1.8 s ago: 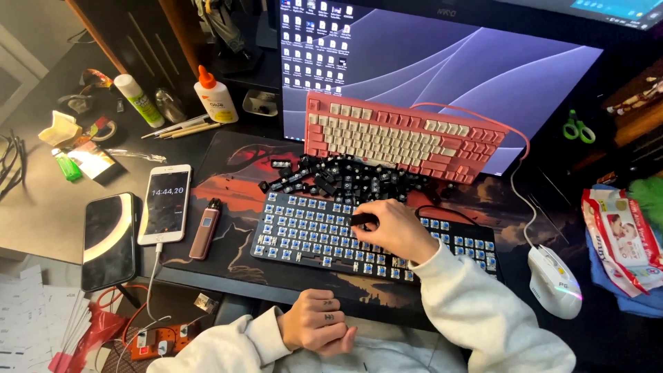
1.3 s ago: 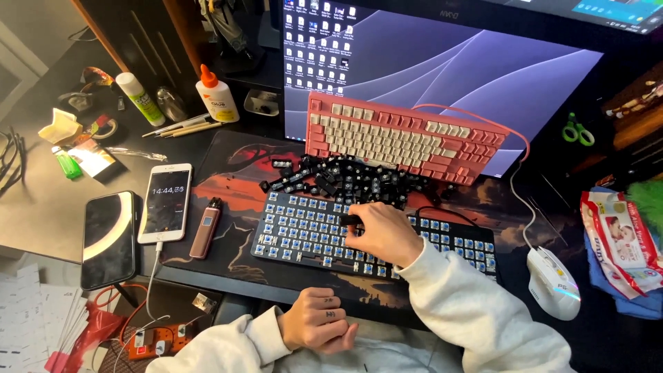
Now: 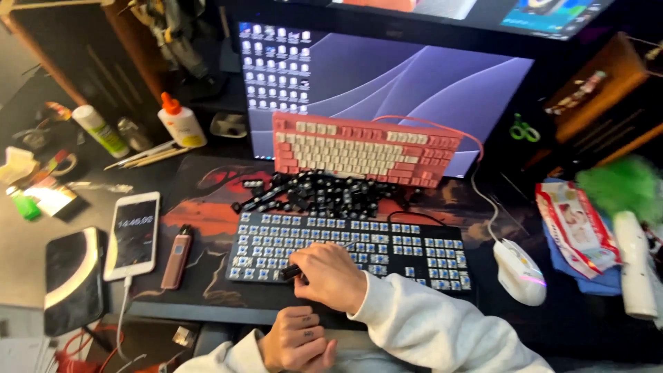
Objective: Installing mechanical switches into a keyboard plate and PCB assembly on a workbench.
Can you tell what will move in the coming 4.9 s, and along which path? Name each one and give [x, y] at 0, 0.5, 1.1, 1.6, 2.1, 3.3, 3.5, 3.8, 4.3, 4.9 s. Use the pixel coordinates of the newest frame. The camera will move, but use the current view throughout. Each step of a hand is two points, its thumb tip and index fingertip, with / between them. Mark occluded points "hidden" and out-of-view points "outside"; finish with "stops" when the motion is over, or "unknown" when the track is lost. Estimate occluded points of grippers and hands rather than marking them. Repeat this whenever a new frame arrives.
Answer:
small black cylindrical brush: [291, 271] [306, 265] [373, 241] stops
white wired gaming mouse: [520, 273] [520, 273] [520, 273] [515, 260] [521, 254] [524, 255] stops
left hand: [337, 340]/[311, 354] [273, 263]/[261, 291] [300, 283]/[297, 278] [293, 280]/[294, 274] stops
right hand: [300, 277]/[305, 276] [307, 279]/[305, 266] [394, 257]/[380, 236] [502, 268]/[510, 233] [510, 258]/[513, 238] [511, 260]/[519, 235] [511, 260]/[518, 236] stops

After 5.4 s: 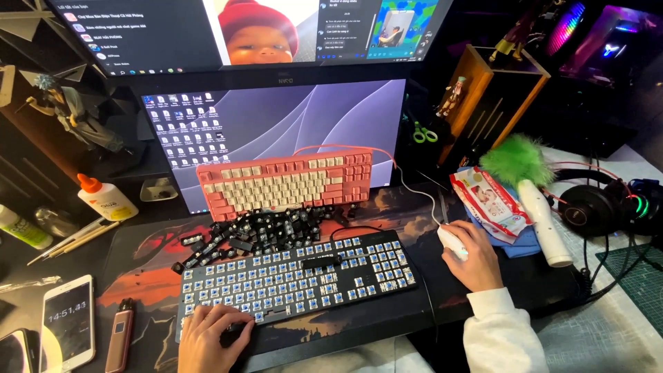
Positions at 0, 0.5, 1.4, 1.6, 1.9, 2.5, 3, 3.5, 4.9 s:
left hand: [251, 324]/[250, 322] [251, 324]/[252, 320] [251, 323]/[251, 322] [250, 323]/[251, 322] [252, 323]/[249, 322] [250, 323]/[251, 323] [252, 324]/[251, 322] [246, 320]/[248, 324] [254, 323]/[243, 334]

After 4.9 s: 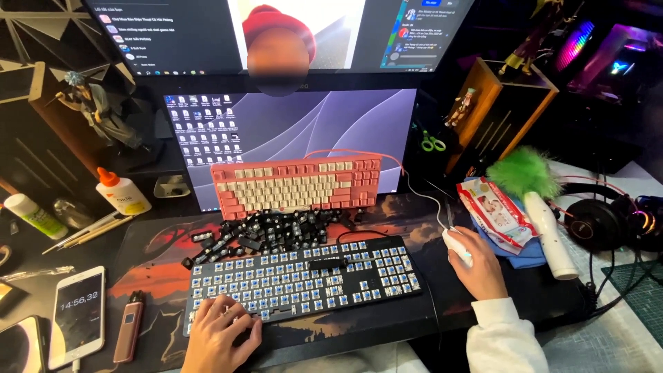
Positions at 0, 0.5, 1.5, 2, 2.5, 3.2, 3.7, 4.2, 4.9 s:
small black cylindrical brush: [327, 263] [327, 263] [320, 255] [265, 284] [266, 285] [267, 298] [260, 300] [257, 294] [264, 287]
left hand: [260, 320]/[249, 330] [255, 317]/[249, 324] [260, 326]/[244, 320] stops
right hand: [452, 252]/[448, 234] [447, 252]/[445, 232] [322, 268]/[319, 250] [265, 295]/[255, 289] [266, 296]/[256, 291] [257, 317]/[247, 292] [249, 322]/[256, 298] [247, 306]/[248, 286] [257, 299]/[254, 273]

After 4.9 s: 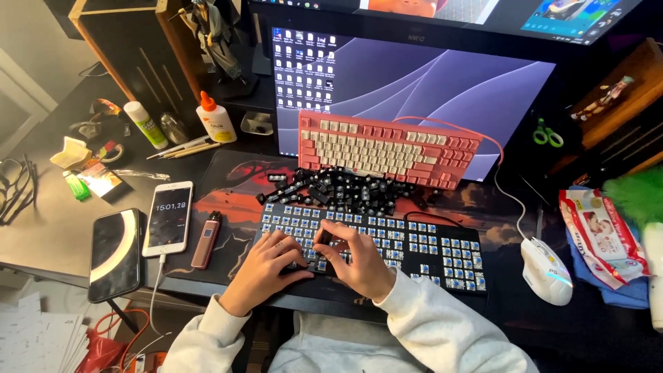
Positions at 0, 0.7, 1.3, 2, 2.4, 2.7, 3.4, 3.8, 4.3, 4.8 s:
left hand: [313, 273]/[300, 264] [313, 273]/[298, 264] [313, 273]/[298, 266] [313, 273]/[298, 266] [313, 274]/[298, 266] [317, 276]/[300, 262] [311, 252]/[317, 244] [317, 254]/[308, 249] [316, 255]/[311, 251] [309, 257]/[317, 257]
right hand: [317, 250]/[321, 225] [313, 259]/[313, 239] [308, 264]/[316, 238] [321, 250]/[313, 237] [321, 254]/[314, 238] [313, 256]/[317, 241] [326, 257]/[310, 246] [320, 254]/[310, 247] [309, 261]/[321, 239] [314, 255]/[303, 246]

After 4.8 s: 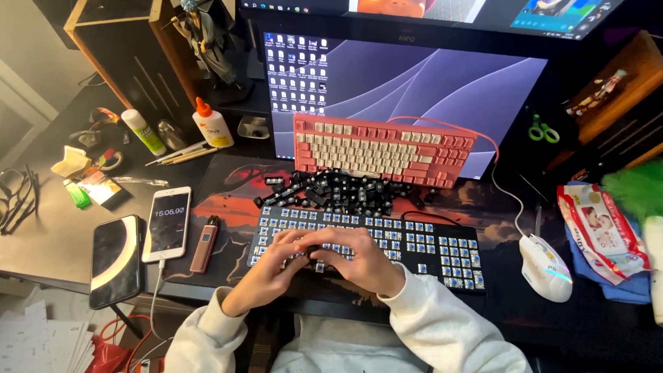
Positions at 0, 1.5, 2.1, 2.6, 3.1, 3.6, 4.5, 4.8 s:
left hand: [308, 257]/[315, 258] [307, 257]/[306, 267] [310, 263]/[318, 256] [319, 262]/[317, 252] [315, 264]/[321, 266] [317, 264]/[309, 256] [301, 256]/[319, 250] [228, 209]/[230, 201]
right hand: [311, 255]/[301, 246] [306, 255]/[304, 237] [310, 253]/[304, 242] [302, 264]/[309, 244] [311, 265]/[311, 257] [308, 258]/[301, 234] [309, 256]/[308, 246] [304, 263]/[315, 249]

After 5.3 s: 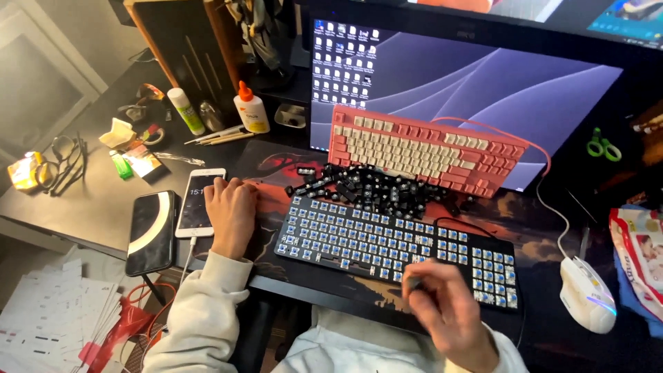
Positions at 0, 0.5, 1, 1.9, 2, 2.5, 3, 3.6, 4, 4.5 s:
small black cylindrical brush: [412, 284] [395, 320] [388, 338] [364, 287] [362, 276] [338, 237] [319, 232] [323, 231] [325, 231] [328, 237]
left hand: [248, 190]/[249, 203] [301, 225]/[304, 223] [355, 324]/[359, 323] [340, 271]/[342, 275] [327, 262]/[330, 261] [282, 258]/[277, 252] [298, 261]/[292, 252] [297, 260]/[292, 251] [297, 260]/[292, 251] [296, 266]/[290, 251]
right hand: [415, 294]/[408, 269] [375, 314]/[372, 311] [366, 328]/[356, 321] [345, 284]/[346, 274] [345, 275]/[346, 271] [318, 248]/[319, 246] [309, 247]/[314, 249] stops

